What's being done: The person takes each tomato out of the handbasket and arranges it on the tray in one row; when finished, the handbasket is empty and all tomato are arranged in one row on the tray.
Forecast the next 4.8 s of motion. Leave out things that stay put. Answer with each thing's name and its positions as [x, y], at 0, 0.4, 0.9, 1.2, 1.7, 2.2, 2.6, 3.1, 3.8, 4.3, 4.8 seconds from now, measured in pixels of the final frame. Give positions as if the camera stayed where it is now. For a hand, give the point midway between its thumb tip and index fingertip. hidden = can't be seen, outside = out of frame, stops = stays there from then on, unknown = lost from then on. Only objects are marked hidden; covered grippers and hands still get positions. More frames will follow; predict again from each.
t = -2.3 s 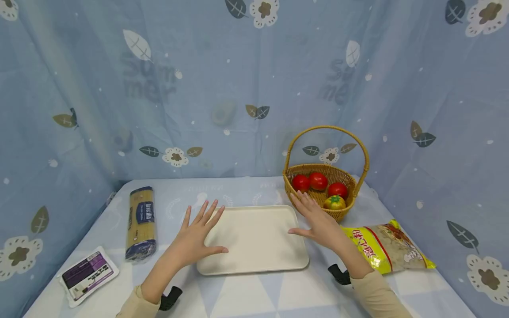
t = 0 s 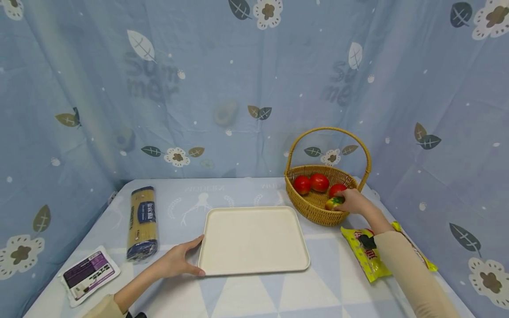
red and yellow tomato: [336, 204] [334, 202] [334, 198] [331, 195] [317, 195] [294, 199] [276, 201] [251, 209] [228, 222] [217, 229] [216, 231]
right hand: [332, 204] [331, 201] [332, 195] [330, 191] [315, 193] [292, 198] [274, 201] [249, 208] [224, 221] [212, 227] [212, 228]

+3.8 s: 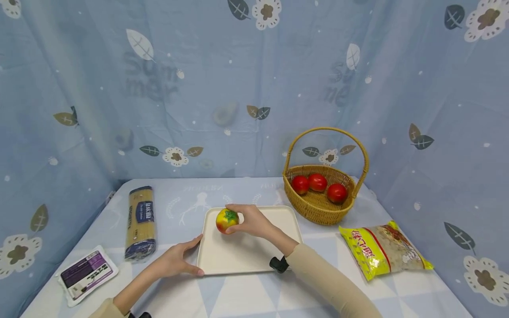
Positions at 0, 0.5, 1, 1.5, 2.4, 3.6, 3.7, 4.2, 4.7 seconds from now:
red and yellow tomato: [227, 221] [216, 228] [215, 230] stops
right hand: [223, 220] [211, 225] [211, 227] [213, 228] [217, 224] [262, 211] [267, 208] [285, 195] [293, 184]

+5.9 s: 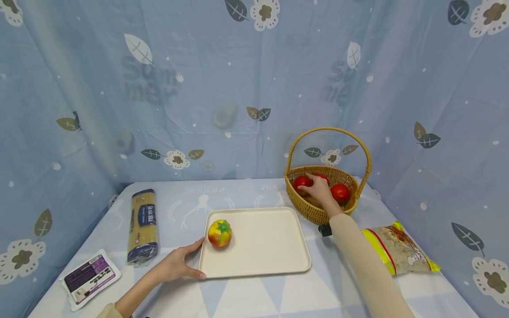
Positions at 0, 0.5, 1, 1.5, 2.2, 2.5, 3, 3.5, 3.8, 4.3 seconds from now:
red and yellow tomato: [302, 185] [301, 184] [303, 185] [304, 185] [308, 193] [309, 194] [306, 193] [306, 194] [306, 193] [307, 190]
right hand: [301, 180] [300, 183] [301, 183] [304, 184] [307, 190] [306, 191] [303, 186] [300, 185] [302, 187] [305, 189]

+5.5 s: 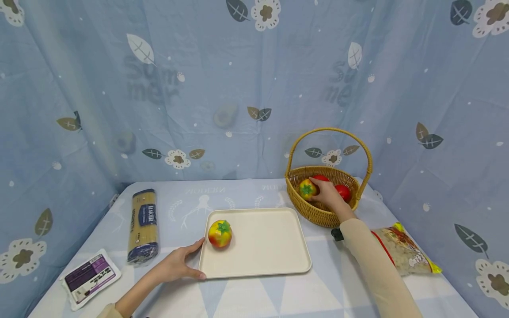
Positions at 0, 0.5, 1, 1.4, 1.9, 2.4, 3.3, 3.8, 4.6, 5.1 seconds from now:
red and yellow tomato: [309, 189] [308, 187] [309, 187] [310, 186] [309, 186] [304, 186] [272, 207] [253, 224] [244, 234] [243, 235]
right hand: [307, 189] [308, 186] [310, 186] [311, 186] [312, 185] [306, 187] [273, 207] [254, 223] [243, 232] [244, 232]

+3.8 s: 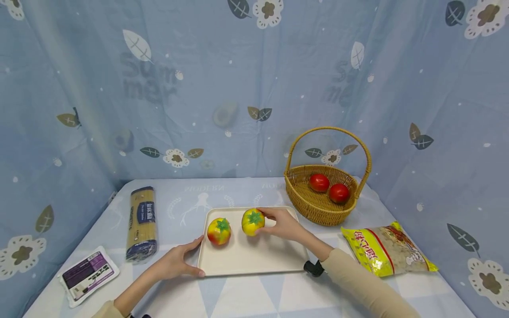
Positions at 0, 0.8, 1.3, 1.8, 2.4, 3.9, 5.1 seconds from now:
red and yellow tomato: [253, 222] [244, 233] stops
right hand: [254, 221] [243, 231] [243, 230] [245, 230] [256, 227] [297, 201] [326, 187]

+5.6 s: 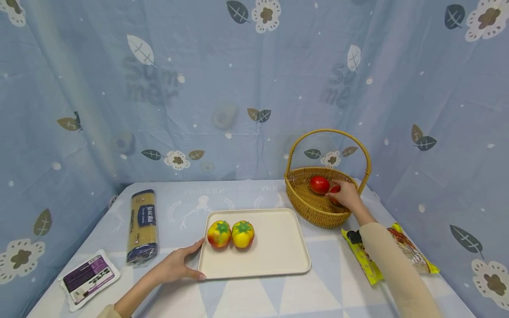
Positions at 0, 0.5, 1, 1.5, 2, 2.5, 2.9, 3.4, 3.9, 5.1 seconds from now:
red and yellow tomato: [337, 194] [336, 194] [336, 194] [334, 196] [322, 197] [312, 194] [313, 196] [317, 198] [320, 199] [322, 198]
right hand: [328, 188] [330, 187] [332, 190] [330, 191] [319, 191] [309, 188] [309, 190] [315, 194] [321, 196] [323, 195]

